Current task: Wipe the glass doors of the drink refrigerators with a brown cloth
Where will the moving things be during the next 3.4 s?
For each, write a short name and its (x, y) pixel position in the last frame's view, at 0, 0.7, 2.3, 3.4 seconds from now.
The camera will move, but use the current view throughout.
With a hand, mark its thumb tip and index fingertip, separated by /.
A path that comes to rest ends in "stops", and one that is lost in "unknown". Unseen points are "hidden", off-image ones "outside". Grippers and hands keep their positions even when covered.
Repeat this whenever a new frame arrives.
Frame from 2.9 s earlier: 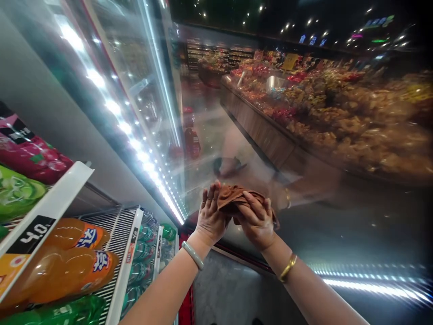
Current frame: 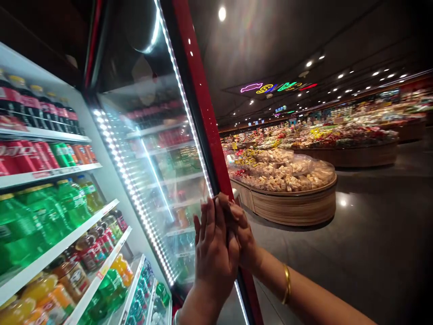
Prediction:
brown cloth: (227, 209) outside outside (70, 191)
red-framed glass refrigerator door: (166, 162) (39, 200) (24, 239) (53, 197)
right hand: (223, 229)/(213, 211) outside outside (77, 205)/(70, 194)

